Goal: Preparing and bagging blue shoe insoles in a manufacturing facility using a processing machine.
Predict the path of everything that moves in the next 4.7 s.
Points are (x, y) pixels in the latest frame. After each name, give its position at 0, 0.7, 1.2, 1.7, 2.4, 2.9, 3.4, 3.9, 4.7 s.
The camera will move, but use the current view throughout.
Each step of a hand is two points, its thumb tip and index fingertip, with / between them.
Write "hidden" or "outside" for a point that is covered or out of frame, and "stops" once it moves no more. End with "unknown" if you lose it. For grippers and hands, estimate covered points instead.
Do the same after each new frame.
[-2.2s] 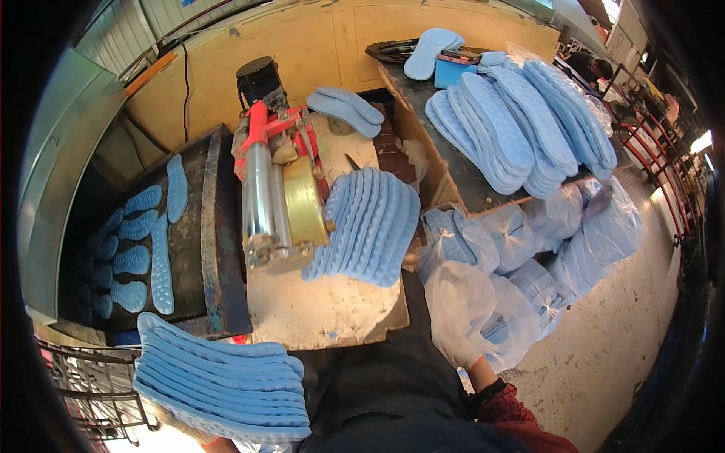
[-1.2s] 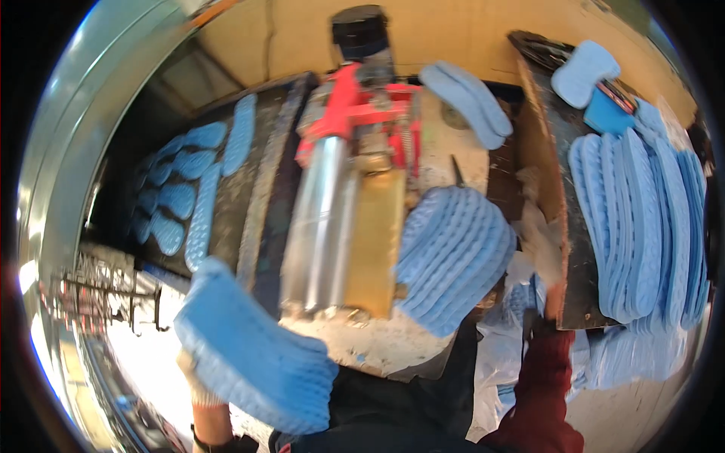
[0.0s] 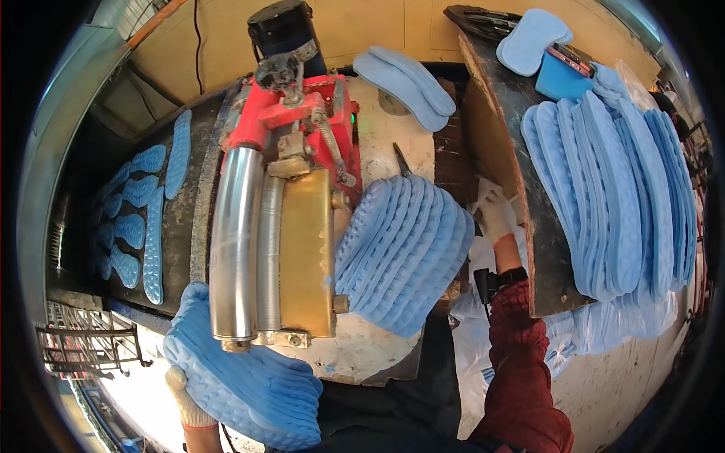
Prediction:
stack of blue insoles: (244, 383) (242, 381) (249, 381) (252, 368) (274, 329) (268, 289) (258, 302) stops
empty clear plastic bag: (494, 206) (493, 226) (492, 184) (488, 215) (488, 215) (488, 215) (488, 215) (488, 215) hidden
left hand: (176, 373)/(192, 332) (175, 373)/(192, 338) (181, 377)/(196, 340) (209, 348)/(210, 293) (250, 295)/(245, 271) (295, 293)/(276, 260) (265, 389)/(252, 370) (258, 390)/(245, 364) (323, 417)/(315, 387)
right hand: (475, 210)/(476, 205) (492, 270)/(493, 253) (478, 202)/(474, 196) (444, 362)/(431, 349) (292, 339)/(305, 288) (326, 323)/(323, 301) (438, 273)/(442, 269) (429, 254)/(422, 226) (496, 219)/(476, 222)

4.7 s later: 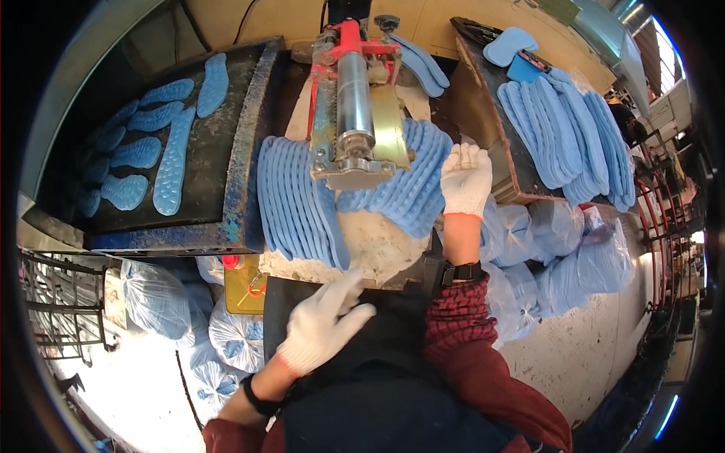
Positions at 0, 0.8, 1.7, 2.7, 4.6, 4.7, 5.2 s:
plastic bag full of blue insoles: (156, 299) (156, 299) (153, 292) (155, 334) (203, 303) stops
left hand: (361, 310)/(354, 275) (453, 253)/(466, 246) (133, 287)/(134, 293) (140, 345)/(135, 344) (197, 306)/(197, 300) (198, 306)/(198, 300) (210, 304)/(211, 302)
right hand: (482, 147)/(469, 148) (505, 123)/(510, 118) (205, 251)/(179, 237) (207, 258)/(183, 238) (196, 309)/(198, 306) (192, 300)/(203, 299) (200, 299)/(211, 306)

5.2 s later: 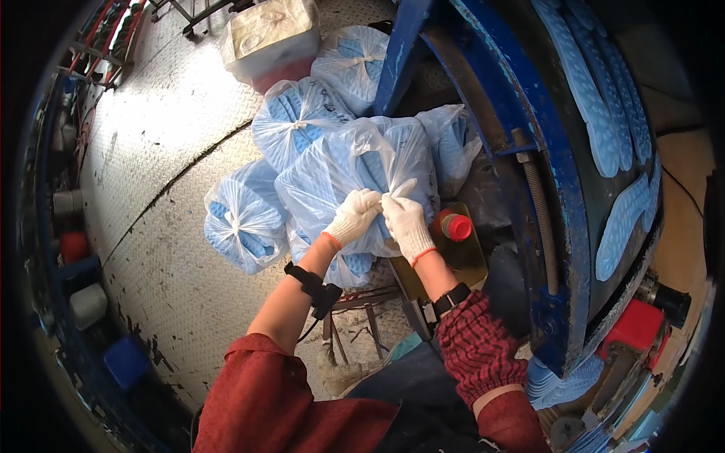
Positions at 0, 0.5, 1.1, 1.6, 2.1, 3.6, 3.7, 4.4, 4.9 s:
plastic bag full of blue insoles: (357, 183) (360, 180) (355, 182) (355, 192) (359, 188) (377, 173) (376, 173) (375, 173) (385, 170)
left hand: (379, 207)/(380, 206) (383, 199)/(395, 198) (285, 242)/(288, 248) (263, 285)/(275, 273) (276, 292)/(285, 281) (386, 183)/(406, 165) (384, 183)/(404, 166) (366, 181)/(375, 174) (369, 180)/(367, 179)
right hand: (383, 196)/(381, 216) (399, 210)/(394, 225) (408, 190)/(424, 158) (389, 202)/(401, 171) (383, 195)/(392, 185) (464, 168)/(451, 169) (464, 168)/(452, 170) (453, 176)/(445, 177) (445, 304)/(454, 262)

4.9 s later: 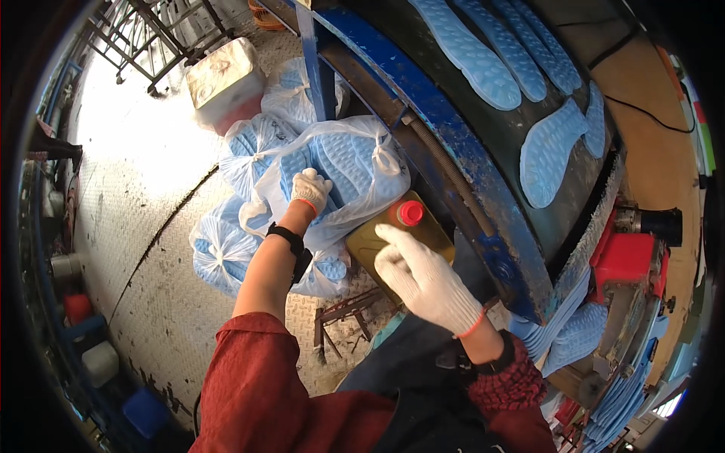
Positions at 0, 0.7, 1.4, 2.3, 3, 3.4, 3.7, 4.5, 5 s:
stack of blue insoles: (578, 336) (578, 336) (578, 336) (578, 336) (563, 333) (566, 337) (550, 350) (540, 355) (540, 355)
plastic bag full of blue insoles: (336, 179) (337, 177) (334, 178) (360, 203) stops
left hand: (324, 190)/(323, 190) (336, 169)/(344, 155) (329, 183)/(342, 167) (401, 292)/(416, 263) (562, 341)/(556, 329) (567, 336)/(568, 323) (548, 361)/(555, 334) (628, 247)/(622, 225) (611, 184)/(611, 181)
right hand: (381, 267)/(384, 230) (434, 302)/(432, 264) (438, 307)/(438, 271) (569, 379)/(559, 373) (558, 351)/(558, 349) (560, 349)/(565, 344) (550, 365)/(552, 354) (639, 341)/(636, 336) (633, 338)/(627, 334)

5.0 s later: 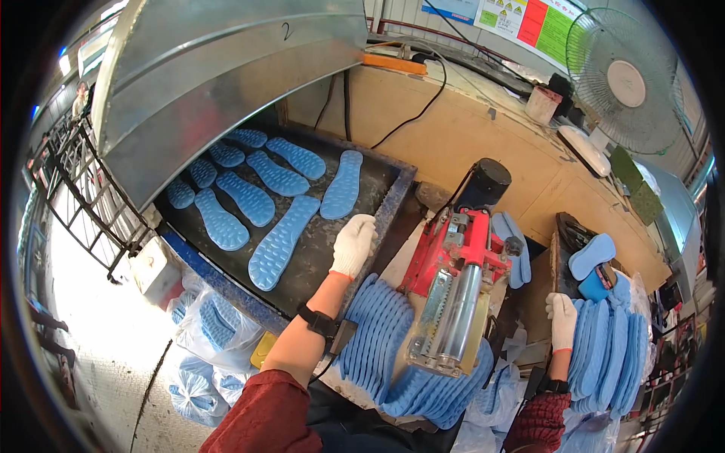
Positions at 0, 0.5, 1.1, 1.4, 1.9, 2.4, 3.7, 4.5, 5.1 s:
left hand: (367, 222)/(372, 219) (367, 237)/(370, 231) (366, 239)/(368, 234) (365, 239)/(369, 234) (376, 243)/(373, 234) (375, 249)/(375, 229) (378, 250)/(382, 232) (362, 244)/(368, 223) (366, 245)/(371, 222)

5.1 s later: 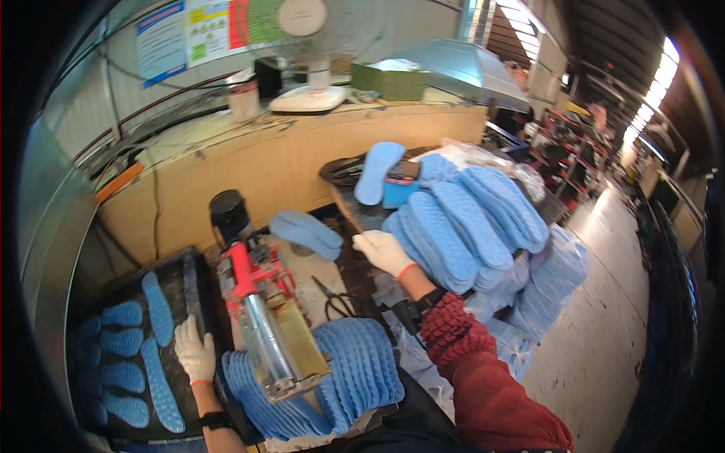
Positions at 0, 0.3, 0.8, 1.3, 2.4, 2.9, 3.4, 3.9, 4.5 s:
right hand: (357, 240)/(361, 247) (362, 237)/(364, 247) (363, 237)/(365, 246) (363, 237)/(366, 246) (367, 238)/(372, 238) (377, 218)/(374, 214) (376, 220)/(374, 215) (374, 226)/(371, 222) (367, 233)/(366, 228)

